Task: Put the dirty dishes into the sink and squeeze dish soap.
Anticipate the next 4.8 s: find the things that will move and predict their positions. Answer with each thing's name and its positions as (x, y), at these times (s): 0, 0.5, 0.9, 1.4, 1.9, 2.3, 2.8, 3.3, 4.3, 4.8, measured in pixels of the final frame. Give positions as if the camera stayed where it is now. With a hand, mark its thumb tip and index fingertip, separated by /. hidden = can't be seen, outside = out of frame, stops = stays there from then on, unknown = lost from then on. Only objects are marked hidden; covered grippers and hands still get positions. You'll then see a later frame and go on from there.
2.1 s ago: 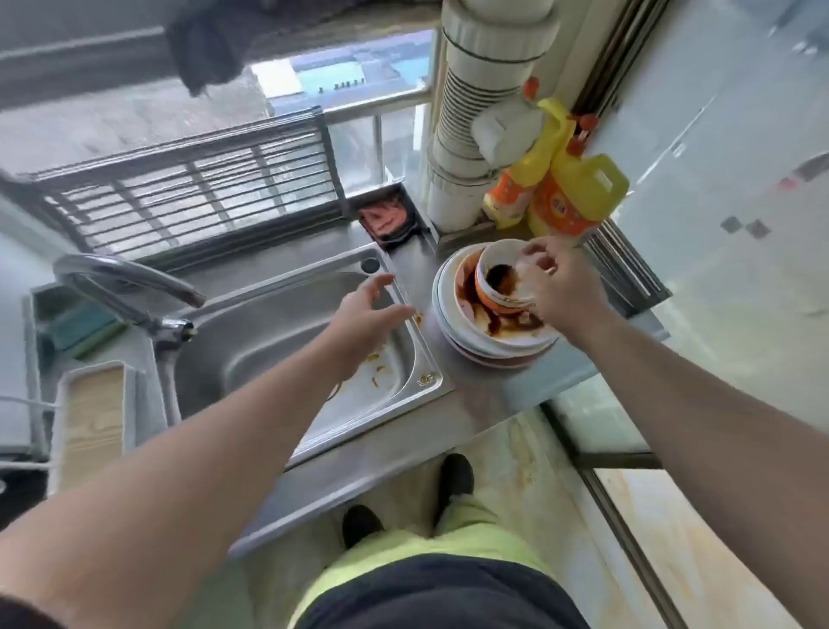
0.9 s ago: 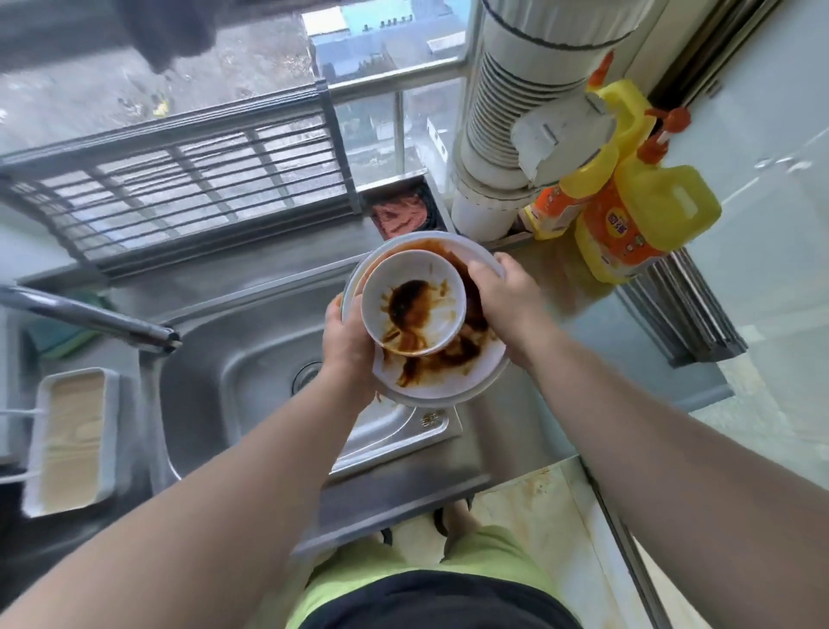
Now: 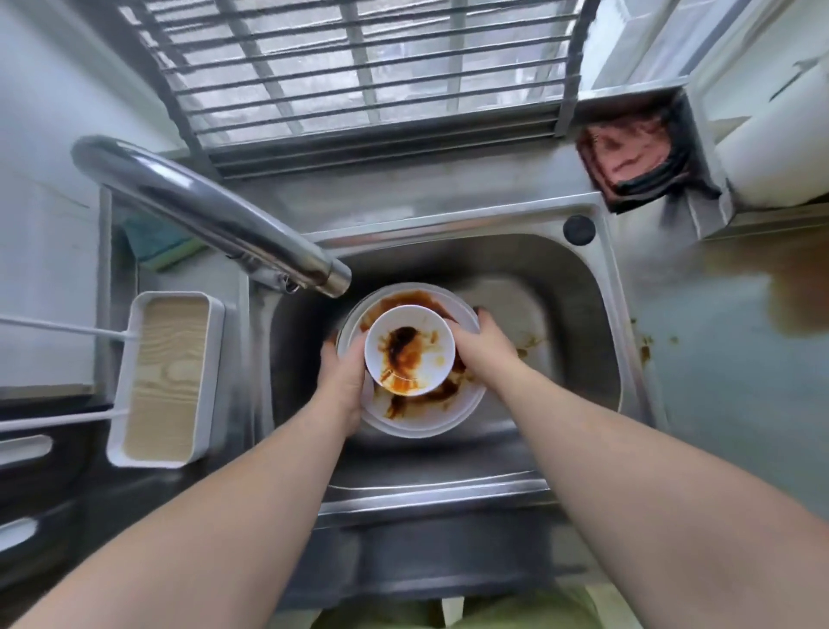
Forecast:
small white bowl: (409, 350) (408, 348) (408, 348) (408, 348) (408, 348) (408, 348) (408, 348) (412, 351) (408, 365) (452, 261)
yellow dish soap pump jug: outside outside outside outside outside outside (695, 249) (504, 112) (498, 94) (498, 94)
left hand: (383, 325)/(346, 333) (358, 327)/(346, 314) (526, 331)/(527, 285) outside outside outside (650, 302)/(636, 208) (437, 344)/(433, 307) (382, 368)/(376, 343) (427, 271)/(421, 251)
right hand: (436, 316)/(461, 314) (477, 319)/(488, 298) (624, 313)/(618, 277) outside outside outside outside (583, 52)/(572, 1) (445, 363)/(446, 345) (521, 213)/(480, 199)

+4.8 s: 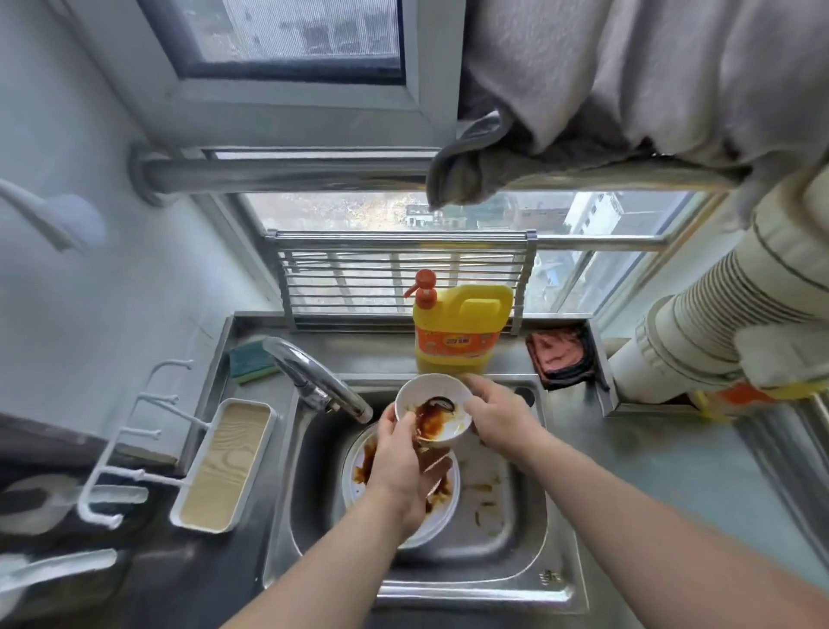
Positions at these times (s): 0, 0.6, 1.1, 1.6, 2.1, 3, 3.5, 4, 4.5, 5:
small white bowl: (434, 409) (397, 321) (393, 326) (393, 329) (392, 330) (390, 333) (395, 334) (420, 344) (429, 366) (426, 367)
yellow dish soap pump jug: (459, 327) (459, 327) (459, 327) (459, 327) (459, 327) (459, 327) (459, 327) (459, 327) (466, 345) (460, 334)
left hand: (414, 415)/(413, 402) (362, 301)/(356, 299) (357, 301)/(360, 298) (358, 304)/(362, 301) (354, 308)/(355, 305) (356, 317)/(353, 314) (361, 321)/(359, 317) (382, 332)/(396, 325) (389, 357)/(392, 350) (384, 364)/(391, 353)
right hand: (461, 395)/(447, 380) (412, 262)/(422, 290) (432, 266)/(431, 277) (432, 277)/(432, 295) (433, 274)/(428, 288) (424, 288)/(418, 282) (427, 285)/(417, 287) (442, 248)/(435, 271) (445, 301)/(433, 308) (459, 290)/(457, 300)

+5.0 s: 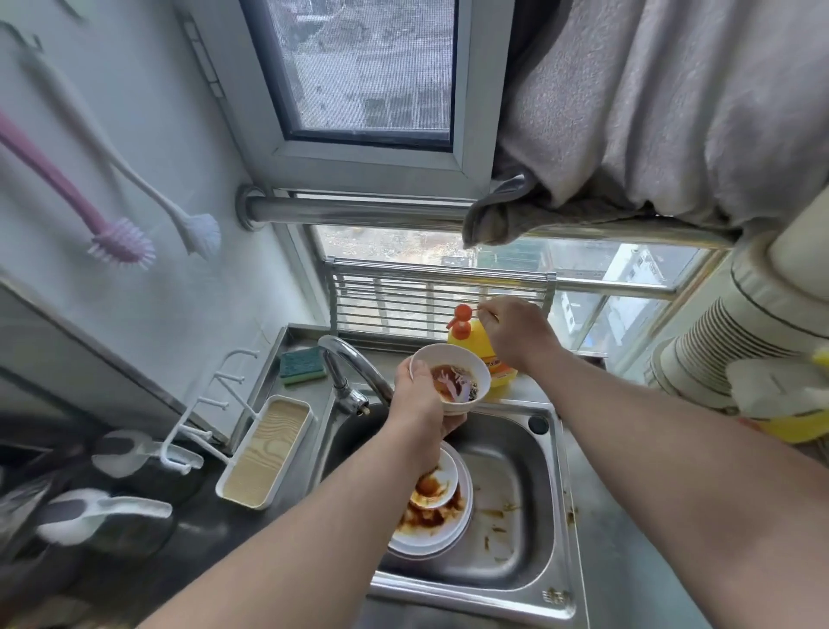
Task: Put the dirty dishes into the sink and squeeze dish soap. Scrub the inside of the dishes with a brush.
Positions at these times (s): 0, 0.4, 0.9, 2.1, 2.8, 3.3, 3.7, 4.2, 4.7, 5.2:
small white bowl: (449, 377) (400, 314) (192, 277) (178, 278) (349, 468) (395, 479) (398, 464) (419, 474) (415, 481) (420, 473)
white dish brush: (132, 171) (132, 171) (132, 171) (151, 128) (516, 410) (453, 491) (435, 489) (425, 500) (442, 491) (442, 491)
left hand: (416, 362)/(422, 356) (360, 289)/(375, 288) (135, 247)/(178, 258) (124, 250)/(157, 257) (327, 448)/(354, 452) (375, 453)/(387, 456) (375, 435)/(390, 443) (392, 453)/(401, 457) (395, 453)/(403, 457) (401, 437)/(411, 448)
right hand: (483, 310)/(481, 320) (423, 242)/(417, 252) (109, 134)/(107, 125) (41, 49)/(54, 13) (548, 445)/(551, 432) (485, 511)/(478, 502) (447, 499)/(451, 499) (438, 507)/(432, 508) (457, 500)/(459, 506) (470, 518)/(459, 508)

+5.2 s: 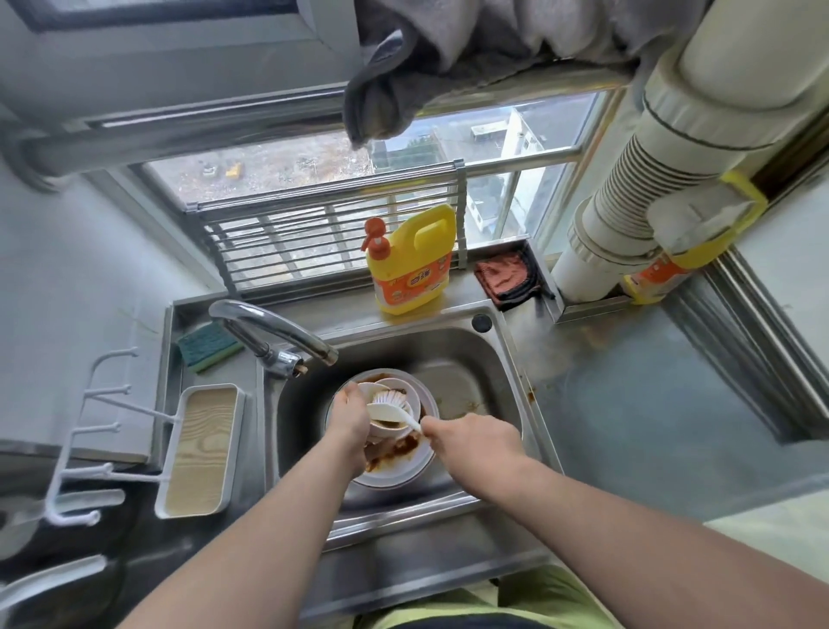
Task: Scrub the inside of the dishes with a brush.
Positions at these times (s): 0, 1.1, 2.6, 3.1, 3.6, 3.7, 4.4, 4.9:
small white bowl: (381, 411) (384, 403) (369, 389) (393, 389) (481, 435) (478, 441) (469, 437) (469, 437)
white dish brush: (408, 420) (410, 441) (411, 418) (431, 420) (506, 437) (505, 443) (460, 399) (398, 379)
left hand: (350, 383)/(364, 390) (366, 390)/(372, 382) (374, 362)/(364, 361) (410, 381)/(395, 361) (469, 437)/(467, 428) (465, 441)/(465, 434) (358, 405)/(353, 410) (370, 416)/(363, 402)
right hand: (444, 436)/(430, 431) (428, 450)/(429, 455) (426, 428)/(425, 430) (448, 434)/(445, 432) (524, 445)/(521, 449) (521, 449)/(518, 453) (484, 433)/(493, 445) (406, 411)/(406, 408)

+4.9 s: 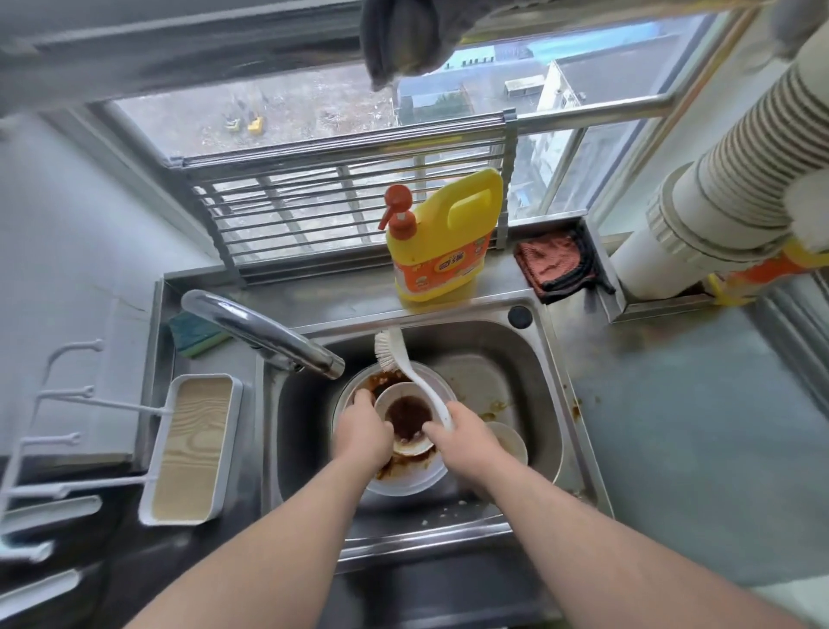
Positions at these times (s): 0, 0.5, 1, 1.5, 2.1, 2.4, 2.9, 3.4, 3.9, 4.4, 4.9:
small white bowl: (407, 418) (407, 428) (396, 430) (377, 427) (384, 431) (392, 429) (389, 419) (398, 415) (395, 414) (406, 417) (415, 408)
white dish brush: (418, 381) (417, 384) (421, 377) (439, 462) (398, 453) (396, 460) (416, 455) (416, 460) (439, 452) (441, 460) (448, 444)
left hand: (383, 418)/(377, 401) (387, 415)/(383, 399) (378, 433)/(383, 397) (358, 405)/(367, 399) (345, 417)/(363, 416) (357, 417)/(363, 414) (354, 401)/(365, 398) (375, 392)/(387, 381) (395, 396)/(388, 379) (409, 390)/(400, 373) (424, 383)/(419, 366)
right hand: (425, 421)/(426, 415) (420, 428)/(420, 424) (431, 426)/(430, 424) (477, 480)/(466, 456) (420, 465)/(405, 448) (421, 475)/(403, 460) (442, 466)/(428, 454) (441, 484)/(424, 471) (469, 486)/(453, 471) (466, 490)/(447, 471) (474, 463)/(458, 442)

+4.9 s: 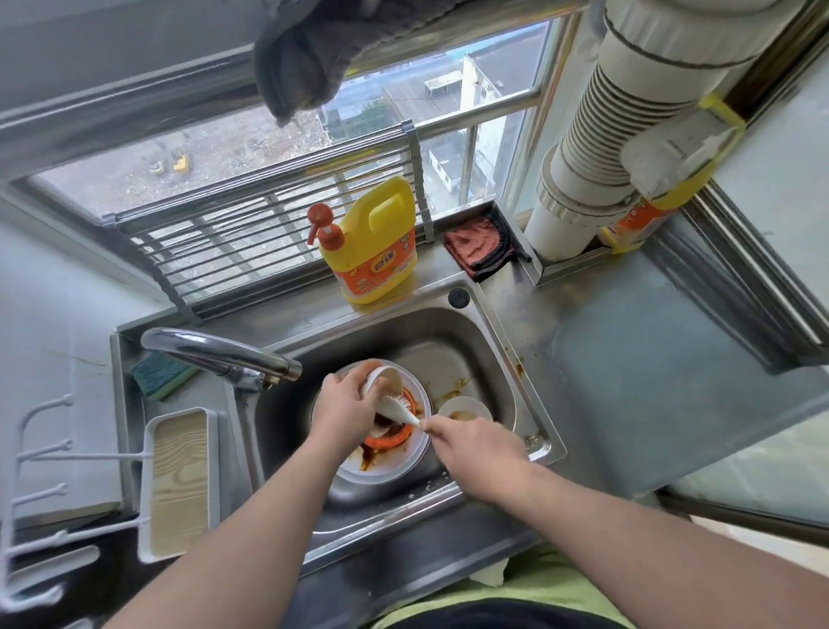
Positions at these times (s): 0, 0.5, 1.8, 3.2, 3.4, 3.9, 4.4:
small white bowl: (377, 394) (379, 397) (375, 401) (471, 423) (468, 421) (462, 417) (462, 417)
small orange bowl: (387, 416) (387, 416) (387, 416) (387, 416) (387, 416) (383, 415) (352, 411)
white dish brush: (412, 419) (390, 415) (406, 417) (491, 381) (487, 395) (422, 404) (380, 424)
left hand: (382, 372)/(377, 359) (333, 396)/(372, 399) (358, 375)/(364, 365) (450, 437)/(440, 424) (448, 436)/(442, 425) (367, 429)/(363, 414) (341, 423)/(337, 393)
right hand: (436, 429)/(421, 415) (420, 424)/(404, 422) (437, 431)/(423, 425) (514, 395)/(504, 390) (512, 404)/(499, 399) (444, 416)/(435, 408) (404, 428)/(394, 423)

